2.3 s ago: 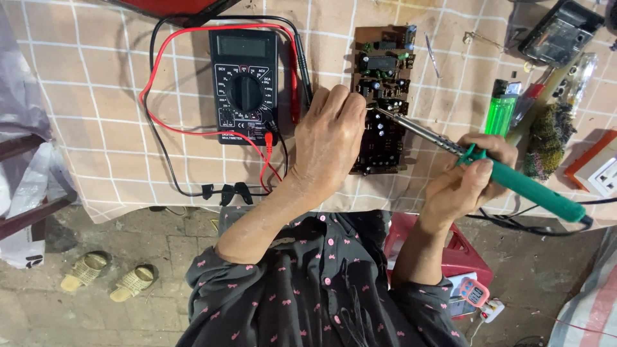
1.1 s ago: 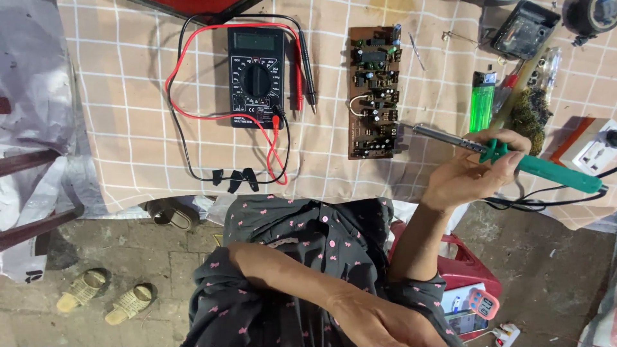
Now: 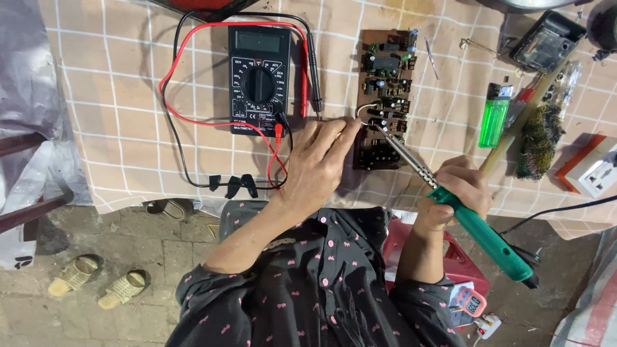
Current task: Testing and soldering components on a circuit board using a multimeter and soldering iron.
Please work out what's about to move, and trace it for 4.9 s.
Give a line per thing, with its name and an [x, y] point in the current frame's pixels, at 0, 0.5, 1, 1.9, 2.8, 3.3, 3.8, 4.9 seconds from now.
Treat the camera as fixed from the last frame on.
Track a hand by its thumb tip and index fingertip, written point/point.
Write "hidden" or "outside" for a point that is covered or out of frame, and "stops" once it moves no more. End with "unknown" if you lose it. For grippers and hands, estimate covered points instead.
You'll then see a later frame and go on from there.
left hand: [345, 140]/[359, 122] [346, 147]/[363, 124] [347, 142]/[364, 121] [346, 144]/[363, 122] [357, 121]/[367, 107] [359, 118]/[370, 107] [365, 111]/[361, 113] [370, 105]/[370, 98]
right hand: [446, 223]/[440, 186] [446, 214]/[439, 180] [442, 217]/[435, 183] [438, 219]/[433, 186] [442, 209]/[438, 179] [437, 208]/[433, 178] [438, 209]/[433, 178] [443, 209]/[437, 177]

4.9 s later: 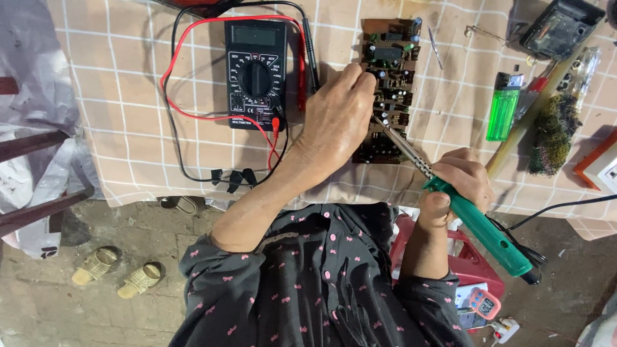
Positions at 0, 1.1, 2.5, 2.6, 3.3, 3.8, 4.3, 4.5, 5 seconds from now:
green soldering iron: [451, 195] [487, 212] [472, 188] [472, 188] [459, 176] [467, 173] [470, 163] [477, 158] [477, 161]
left hand: [367, 96]/[367, 89] [373, 99]/[366, 100] [363, 99]/[360, 88] [364, 98]/[361, 87] [363, 100]/[360, 89] [358, 101]/[361, 88] [360, 101]/[362, 85] [358, 102]/[364, 87] [352, 108]/[363, 96]
right hand: [439, 202]/[435, 169] [487, 209]/[478, 186] [471, 186]/[457, 165] [467, 184]/[460, 164] [451, 183]/[452, 150] [462, 177]/[456, 148] [467, 168]/[464, 141] [476, 155]/[466, 137] [475, 158]/[466, 139]

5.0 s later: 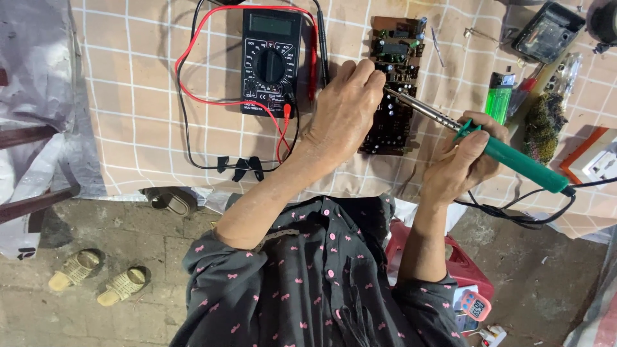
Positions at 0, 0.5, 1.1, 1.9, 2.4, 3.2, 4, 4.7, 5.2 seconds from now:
green soldering iron: [483, 141] [489, 148] [492, 150] [476, 141] [480, 144] [521, 158] [530, 158] [480, 172] [480, 169]
left hand: [360, 98]/[373, 85] [355, 96]/[375, 87] [367, 97]/[377, 77] [365, 89]/[376, 77] [356, 95]/[375, 84] [380, 88]/[375, 84] [368, 144]/[362, 103] [358, 154]/[364, 146] [358, 151]/[363, 148]
right hand: [482, 136]/[471, 122] [492, 144]/[476, 130] [497, 148]/[486, 138] [478, 140]/[470, 125] [481, 137]/[472, 125] [532, 161]/[510, 139] [540, 162]/[547, 140] [481, 170]/[489, 150] [484, 169]/[490, 145]

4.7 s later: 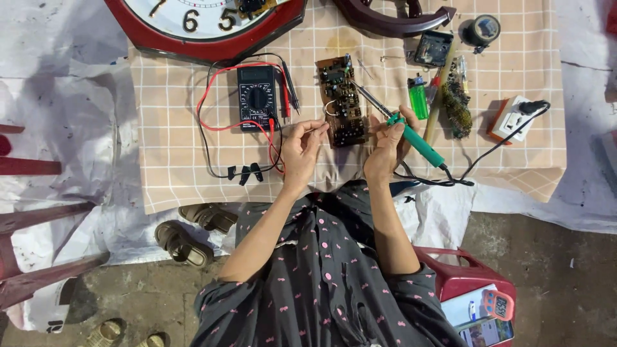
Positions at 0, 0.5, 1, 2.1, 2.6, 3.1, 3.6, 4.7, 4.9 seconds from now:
green soldering iron: [403, 126] [399, 122] [395, 116] [416, 121] [408, 116] [404, 116] [410, 114] [404, 117] [404, 113]
narrow brown circuit board: [341, 101] [341, 100] [339, 96] [326, 87] [324, 81] [320, 66] [350, 3] outside outside
left hand: [318, 130]/[321, 125] [318, 129]/[321, 127] [326, 121]/[324, 112] [319, 121]/[314, 99] [318, 114]/[313, 93] [308, 99]/[304, 80] [337, 37]/[331, 15] [342, 19]/[339, 4] outside
right hand: [401, 124]/[403, 111] [400, 119]/[400, 106] [395, 115]/[397, 103] [421, 120]/[419, 107] [414, 112]/[412, 99] [410, 113]/[407, 100] [412, 110]/[408, 99] [410, 115]/[405, 103] [406, 110]/[400, 100]

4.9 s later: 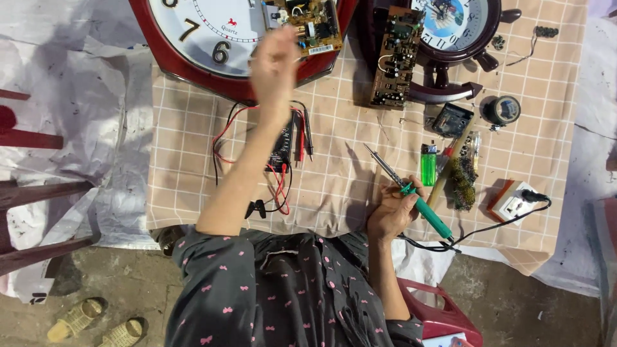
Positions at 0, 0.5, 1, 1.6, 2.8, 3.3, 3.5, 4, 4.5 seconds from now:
green soldering iron: [414, 196] [415, 195] [416, 199] [412, 197] [412, 200] [425, 203] [442, 212] [410, 206] [427, 213]
yellow power supply board: [307, 19] [302, 14] [302, 9] [331, 84] [331, 119] [330, 120] [331, 122] [345, 134] [349, 139]
left hand: [300, 42]/[293, 29] [268, 13]/[266, 15] [292, 24]/[272, 6] [308, 112]/[291, 88] [308, 161]/[288, 123] [311, 161]/[292, 127] [320, 166]/[302, 130] [334, 177]/[319, 143] [337, 186]/[319, 148]
right hand: [416, 195]/[412, 180] [416, 193]/[412, 179] [416, 194]/[411, 179] [418, 196]/[414, 182] [424, 201]/[418, 183] [440, 205]/[429, 185] [458, 220]/[449, 196] [426, 212]/[418, 189] [442, 219]/[438, 194]

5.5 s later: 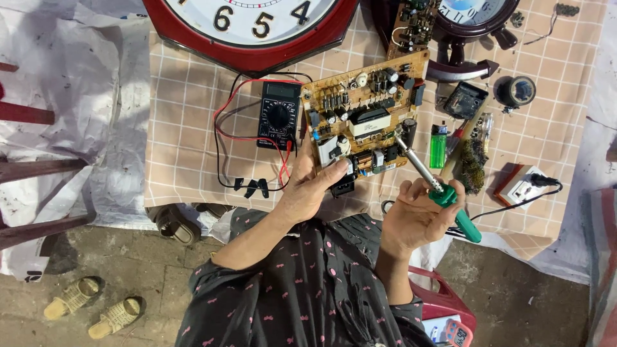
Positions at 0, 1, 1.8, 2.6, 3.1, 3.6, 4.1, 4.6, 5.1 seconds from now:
green soldering iron: [446, 199] [427, 155] [423, 151] stops
yellow power supply board: [364, 120] [363, 122] [365, 126] [379, 139] [381, 140] [374, 135] [371, 132] [374, 135] [382, 144]
left hand: [348, 168]/[330, 122] [347, 171]/[327, 124] [351, 173]/[326, 124] [359, 186]/[333, 136] [356, 187]/[332, 138] [352, 180]/[331, 134] [348, 179]/[329, 133] [351, 184]/[332, 136] [351, 187]/[337, 141]
right hand: [460, 211]/[456, 183] [438, 160]/[419, 147] [427, 176]/[413, 157] [391, 154]/[404, 147] [396, 158]/[404, 157] [393, 164]/[400, 162] [394, 164]/[397, 161] [395, 162]/[401, 163] [410, 157]/[411, 154]

